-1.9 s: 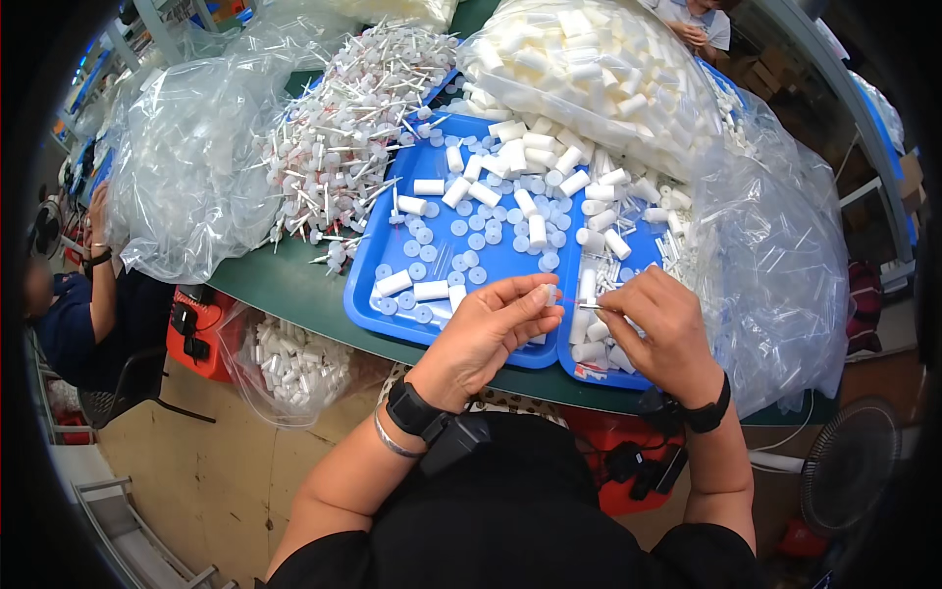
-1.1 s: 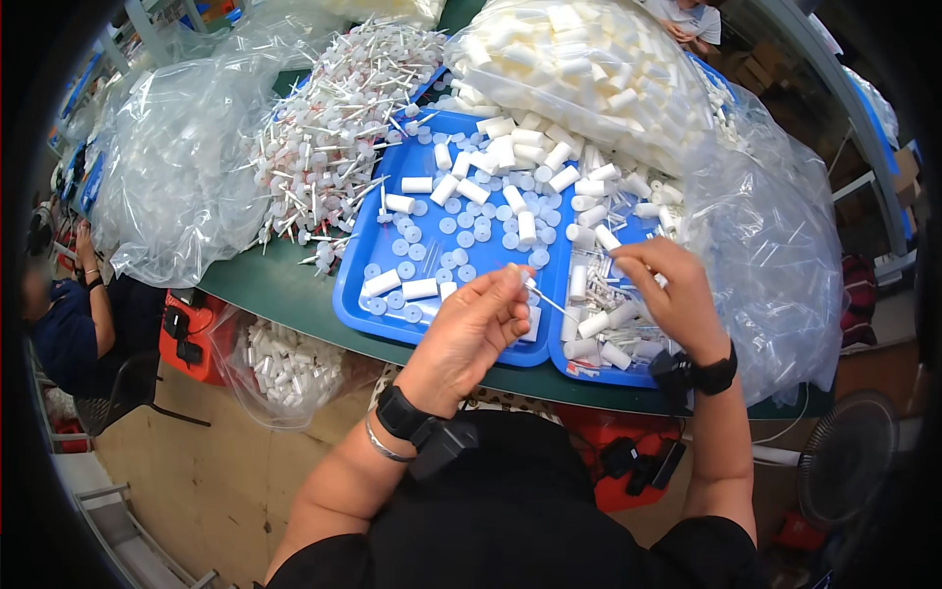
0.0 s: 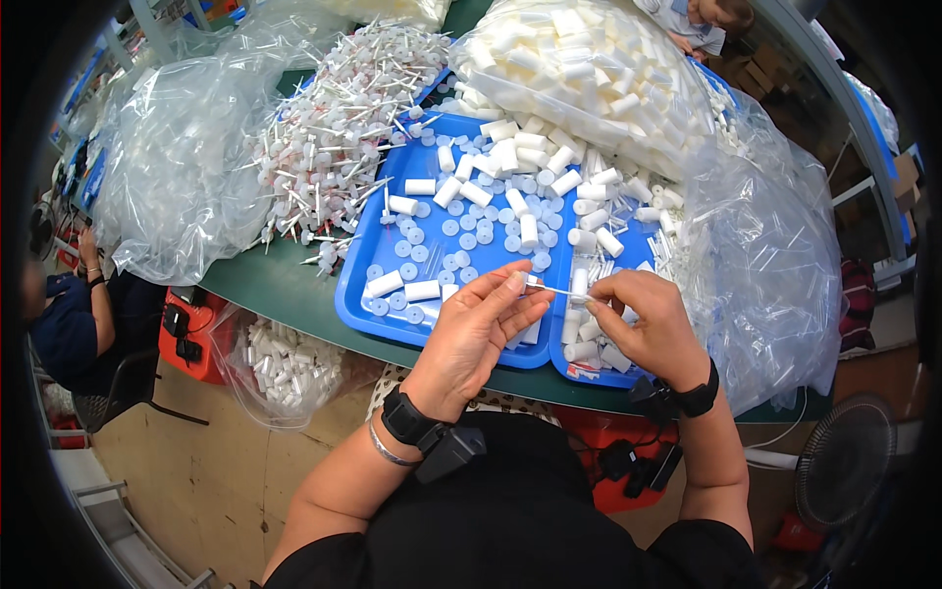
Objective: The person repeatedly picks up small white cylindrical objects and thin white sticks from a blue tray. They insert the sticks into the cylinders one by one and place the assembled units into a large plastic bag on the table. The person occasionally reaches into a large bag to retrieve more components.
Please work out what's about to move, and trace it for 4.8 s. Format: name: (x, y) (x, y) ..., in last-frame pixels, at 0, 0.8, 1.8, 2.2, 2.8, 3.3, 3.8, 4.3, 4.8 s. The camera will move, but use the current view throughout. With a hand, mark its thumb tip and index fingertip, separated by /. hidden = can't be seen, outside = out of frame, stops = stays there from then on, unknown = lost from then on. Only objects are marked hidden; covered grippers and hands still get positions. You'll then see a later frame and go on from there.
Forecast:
translucent round cap: hidden hidden (515, 269) (531, 288) (558, 305) (520, 272) stops
thin white stick: hidden hidden (604, 285) (572, 306) (570, 306) (547, 293) (547, 286) (555, 286) (554, 288)
left hand: (514, 275)/(530, 266) (363, 129)/(384, 131) (517, 277)/(519, 267) (514, 280)/(537, 276) (543, 302)/(562, 300) (507, 270)/(524, 271) stops
right hand: (592, 306)/(601, 301) (624, 289)/(623, 281) (610, 298)/(613, 286) (589, 317)/(597, 315) (575, 321)/(581, 319) (619, 265)/(622, 267) (603, 296)/(607, 291) (596, 306)/(603, 299) (595, 305)/(604, 298)

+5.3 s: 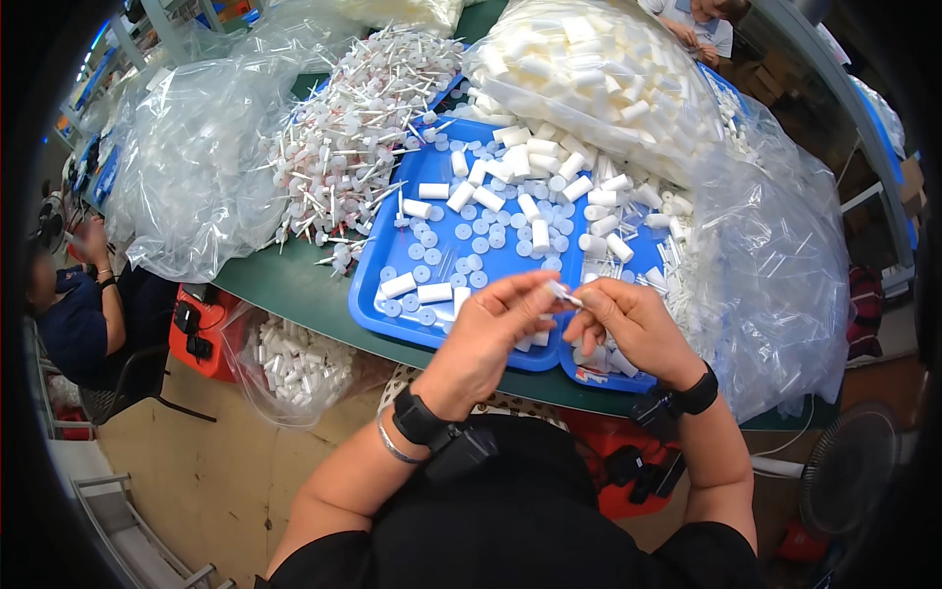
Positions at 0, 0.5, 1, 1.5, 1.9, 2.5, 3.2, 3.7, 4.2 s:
translucent round cap: hidden hidden hidden (539, 269) (549, 297) (548, 304) (562, 308) (571, 305) (545, 282)
thin white stick: hidden hidden hidden (605, 297) (586, 309) (599, 307) (580, 314) (582, 306) (565, 305)
left hand: (543, 293)/(553, 276) (527, 278)/(527, 263) (532, 302)/(537, 289) (544, 274)/(544, 268) (533, 286)/(550, 287) (536, 294)/(550, 294) (550, 303)/(563, 302) (560, 300)/(576, 306) (529, 275)/(546, 283)
right hand: (587, 293)/(575, 305) (638, 309)/(638, 309) (639, 296)/(642, 290) (611, 307)/(620, 297) (601, 318)/(609, 316) (611, 317)/(614, 312) (598, 328)/(599, 319) (588, 315)/(589, 311) (626, 293)/(626, 290)

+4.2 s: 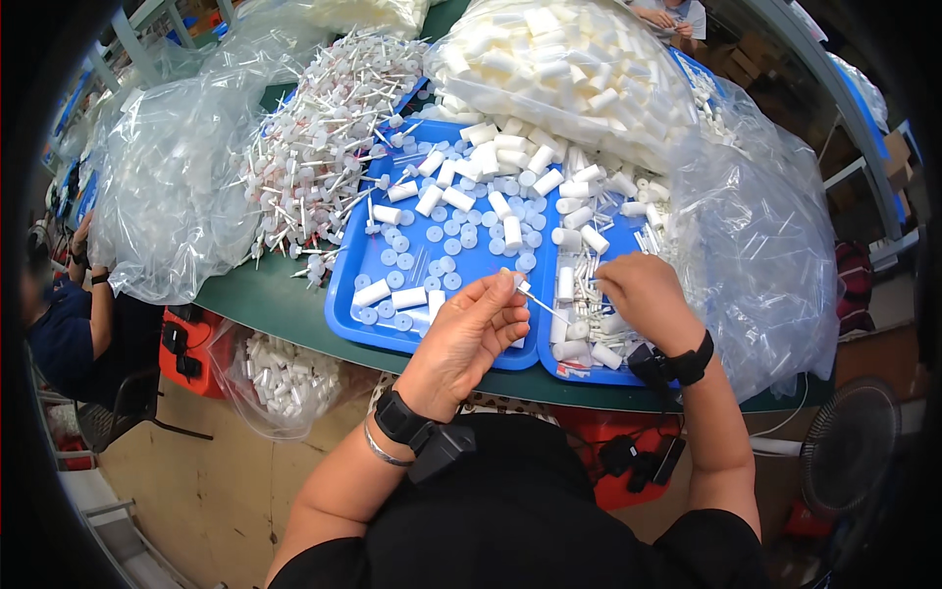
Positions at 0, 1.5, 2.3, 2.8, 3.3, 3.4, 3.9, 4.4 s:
translucent round cap: hidden hidden hidden hidden (534, 286) (539, 293) stops
thin white stick: hidden hidden hidden hidden (625, 273) (628, 277) (603, 283) (600, 284)
left hand: (502, 275)/(520, 281) (518, 290)/(531, 284) (497, 259)/(499, 246) (514, 307)/(513, 298) (531, 280)/(542, 289) (520, 278)/(542, 294) (520, 287)/(552, 300) (520, 285)/(550, 297)
right hand: (604, 285)/(605, 282) (573, 307)/(575, 298) (611, 309)/(613, 303) (600, 300)/(603, 299) (619, 282)/(613, 273) (628, 283)/(619, 269) (609, 288)/(598, 277) (604, 289)/(594, 278)

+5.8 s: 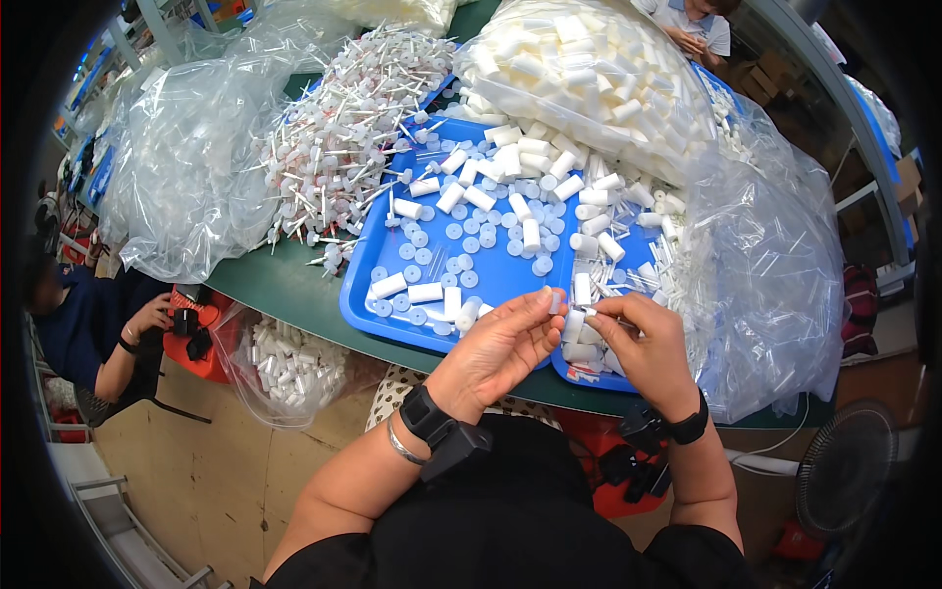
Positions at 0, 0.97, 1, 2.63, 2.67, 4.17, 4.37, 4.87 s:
translucent round cap: (558, 300) (568, 312) (567, 312) (529, 274) (531, 275) (555, 294) (552, 279) hidden
thin white stick: (589, 311) (578, 316) (577, 316) (558, 289) (559, 290) (568, 300) (567, 290) hidden
left hand: (540, 290)/(559, 298) (553, 306)/(573, 313) (553, 306)/(572, 314) (519, 273)/(538, 274) (520, 274)/(539, 274) (550, 299)/(559, 291) (534, 266)/(545, 265) (496, 239)/(500, 225)
right hand: (595, 325)/(602, 315) (582, 324)/(583, 321) (581, 325)/(585, 319) (600, 308)/(598, 293) (599, 310)/(596, 297) (574, 307)/(567, 290) (570, 313)/(567, 278) (630, 306)/(630, 295)

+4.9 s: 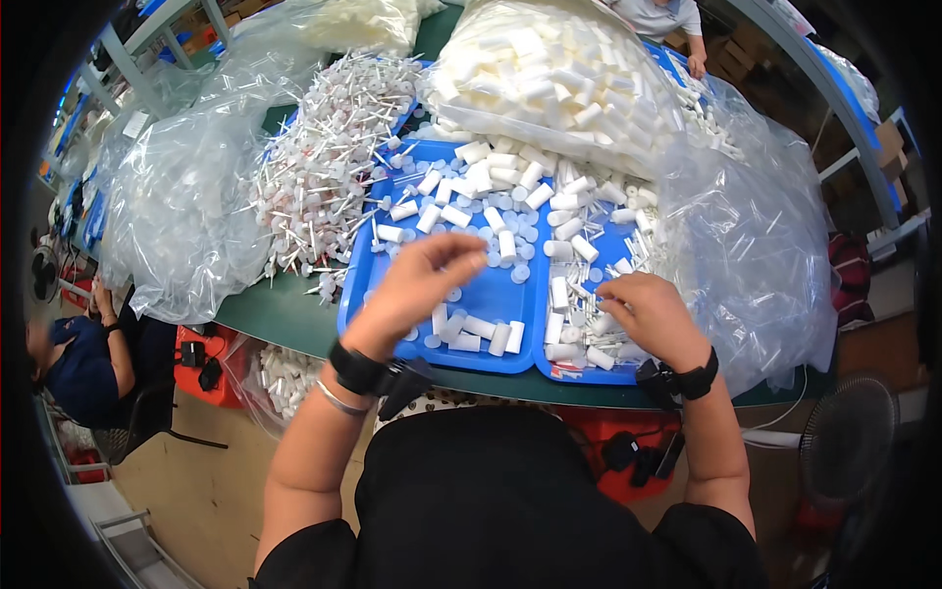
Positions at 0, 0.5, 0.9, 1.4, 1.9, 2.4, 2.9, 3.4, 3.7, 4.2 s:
translucent round cap: hidden hidden (522, 289) (522, 297) (525, 302) (544, 314) (525, 304) (520, 302) (512, 289) (509, 288)
thin white stick: hidden hidden (572, 298) (555, 316) (559, 309) (551, 311) (542, 321) (541, 312) (539, 299) (537, 297)
left hand: (474, 257)/(478, 242) (524, 290)/(529, 271) (514, 286)/(529, 281) (506, 292)/(527, 289) (514, 295)/(532, 294) (529, 308)/(548, 313) (516, 297)/(531, 309) (509, 295)/(525, 299) (501, 286)/(519, 286) (498, 286)/(514, 283)
right hand: (608, 304)/(607, 294) (599, 297)/(605, 298) (579, 307)/(585, 298) (566, 320)/(570, 313) (571, 312)/(579, 313) (557, 323)/(560, 320) (588, 297)/(592, 295) (596, 296)/(599, 294) (578, 316)/(581, 313) (584, 313)/(586, 307)

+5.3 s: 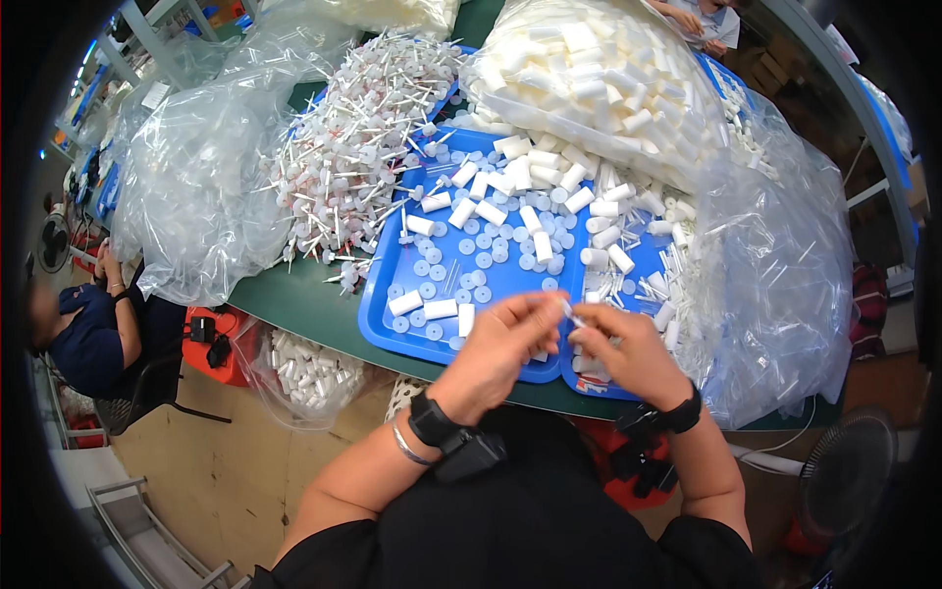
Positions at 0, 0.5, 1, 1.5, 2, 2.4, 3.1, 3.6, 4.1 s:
translucent round cap: hidden hidden hidden (555, 293) (557, 319) (559, 317) (568, 323) (567, 323) (572, 329)
left hand: (545, 297)/(555, 292) (539, 305)/(542, 282) (546, 305)/(546, 282) (556, 306)/(560, 281) (548, 315)/(560, 308) (547, 312)/(558, 307) (552, 314)/(573, 313) (551, 316)/(571, 313) (561, 324)/(578, 317)
right hand: (582, 328)/(582, 318) (646, 349)/(643, 333) (622, 324)/(624, 322) (631, 311)/(634, 306) (627, 318)/(622, 308) (625, 312)/(620, 298) (621, 326)/(618, 311) (617, 332)/(614, 319) (609, 333)/(607, 321)

